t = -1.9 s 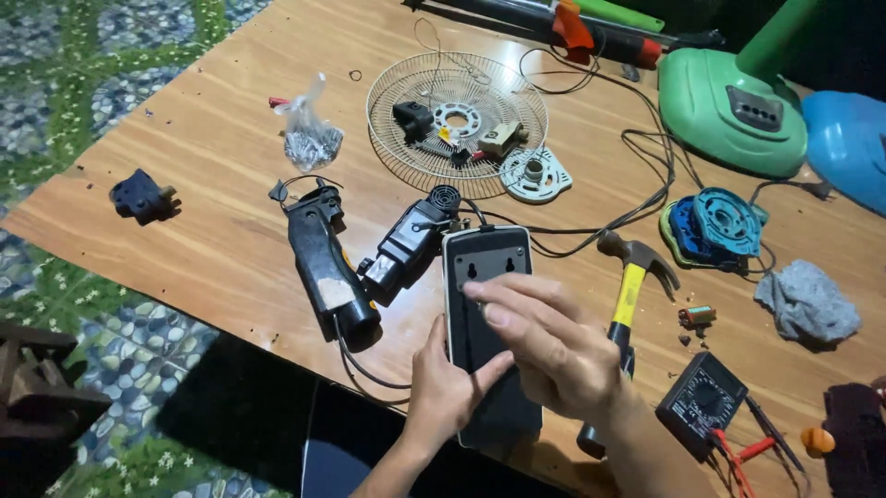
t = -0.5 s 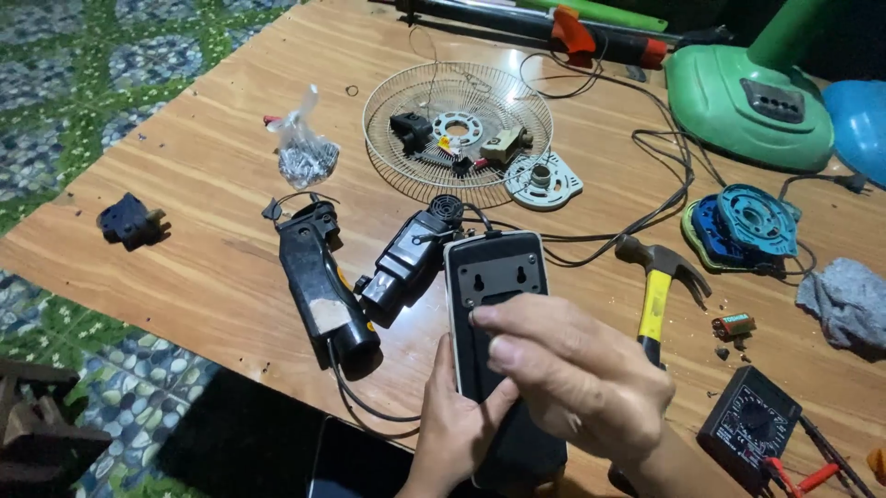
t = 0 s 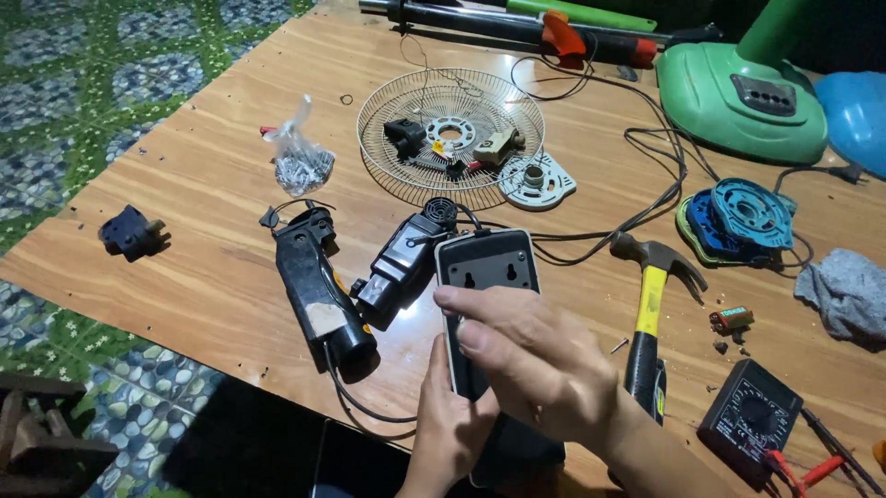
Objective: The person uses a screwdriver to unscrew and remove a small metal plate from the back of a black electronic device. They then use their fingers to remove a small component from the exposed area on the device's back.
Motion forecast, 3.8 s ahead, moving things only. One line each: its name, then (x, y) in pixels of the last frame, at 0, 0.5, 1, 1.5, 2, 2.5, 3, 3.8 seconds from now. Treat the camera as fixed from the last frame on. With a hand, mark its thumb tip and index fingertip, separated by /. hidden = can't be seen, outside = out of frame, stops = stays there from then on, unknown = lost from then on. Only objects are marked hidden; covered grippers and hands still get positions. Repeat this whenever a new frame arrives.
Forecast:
left hand: (514, 370)/(482, 325) (513, 371)/(481, 321) (512, 368)/(484, 314) (511, 371)/(487, 323) (513, 374)/(483, 320) (514, 366)/(471, 309) (514, 368)/(482, 325) (513, 378)/(483, 316)
right hand: (490, 353)/(464, 324) (463, 346)/(511, 350) (507, 383)/(473, 336) (498, 388)/(467, 348) (503, 374)/(460, 342) (492, 359)/(466, 332) (475, 358)/(502, 351) (478, 347)/(464, 324)

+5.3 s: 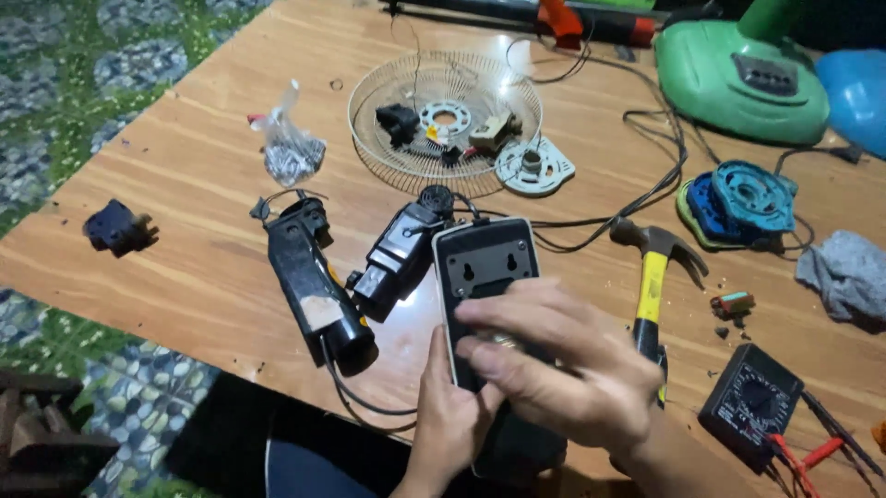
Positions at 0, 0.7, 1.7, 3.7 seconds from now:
clear-handled screwdriver: (501, 342) (478, 313) (490, 306) (493, 302)
black fan control housing with white rim: (497, 347) (494, 346) (502, 346) (515, 362)
left hand: (509, 363)/(484, 319) (512, 358)/(472, 304) (522, 356)/(462, 313) unknown
right hand: (468, 359)/(478, 343) (475, 347)/(502, 321) (498, 327)/(524, 306) (495, 312)/(516, 288)

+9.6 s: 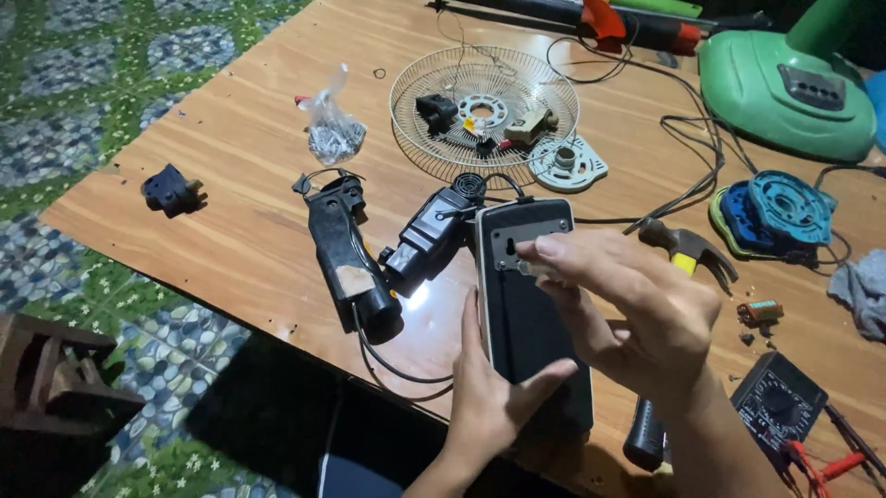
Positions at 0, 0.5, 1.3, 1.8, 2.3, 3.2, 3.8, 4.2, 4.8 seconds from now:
clear-handled screwdriver: (533, 268) (530, 266) (524, 267) (534, 267) (523, 270) (511, 266) (520, 265) (532, 274) (507, 266)
black fan control housing with white rim: (534, 318) (519, 329) (512, 325) (515, 320) (524, 321) (526, 316) (525, 316) (526, 320) (521, 314)
left hand: (574, 362)/(492, 278) (560, 352)/(507, 301) (556, 353)/(501, 308) (556, 352)/(506, 302) stops
right hand: (542, 279)/(551, 248) (535, 270)/(537, 237) (563, 273)/(564, 253) (554, 274)/(571, 243) (531, 288)/(547, 261) (524, 282)/(520, 249) (537, 276)/(532, 251) (533, 285)/(569, 282) (518, 277)/(527, 246)

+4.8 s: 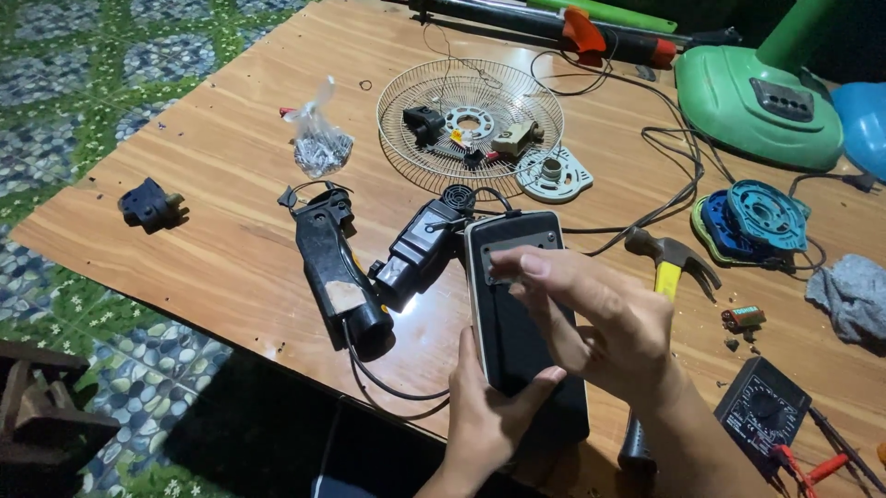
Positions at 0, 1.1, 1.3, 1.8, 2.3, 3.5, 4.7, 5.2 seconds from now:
clear-handled screwdriver: (511, 281) (519, 282) (524, 279) (525, 280) (530, 290) (527, 286) (539, 286) (517, 279)
left hand: (560, 366)/(508, 312) (562, 365)/(503, 319) (558, 366)/(506, 320) (559, 368)/(510, 322) (558, 365)/(501, 316) (558, 365)/(506, 319) (559, 367)/(504, 328) (557, 367)/(506, 331)
right hand: (521, 291)/(533, 261) (530, 297)/(530, 267) (541, 290)/(542, 265) (526, 296)/(536, 258) (518, 297)/(554, 274) (542, 288)/(556, 282) (548, 298)/(587, 289) (530, 296)/(535, 267)

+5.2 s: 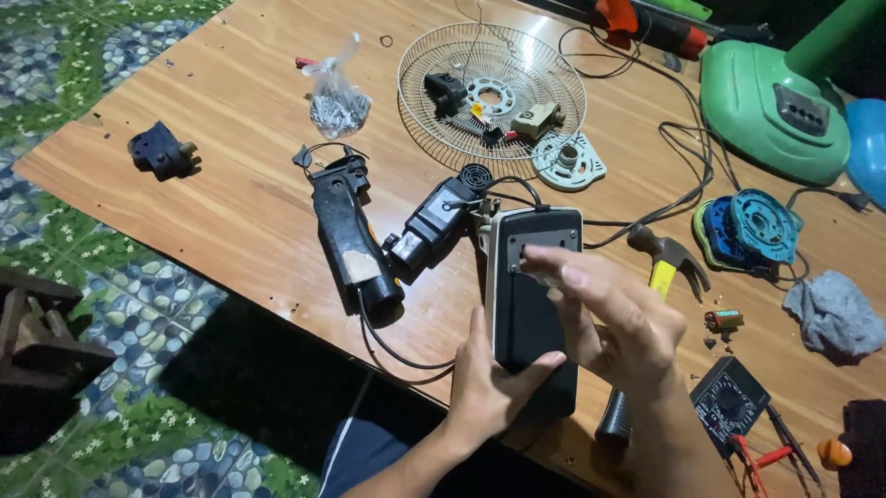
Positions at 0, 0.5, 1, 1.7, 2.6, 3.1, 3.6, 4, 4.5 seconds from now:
clear-handled screwdriver: (548, 278) (587, 301) (586, 286) (581, 286) (560, 287) (556, 288) (549, 289) (554, 298) (553, 297)
right hand: (555, 294)/(570, 272) (546, 299)/(585, 281) (573, 279)/(591, 251) (573, 280)/(582, 268) (562, 300)/(567, 285) (554, 299)/(567, 274) (560, 310)/(565, 289) (568, 322)/(569, 298) (569, 317)/(567, 298)

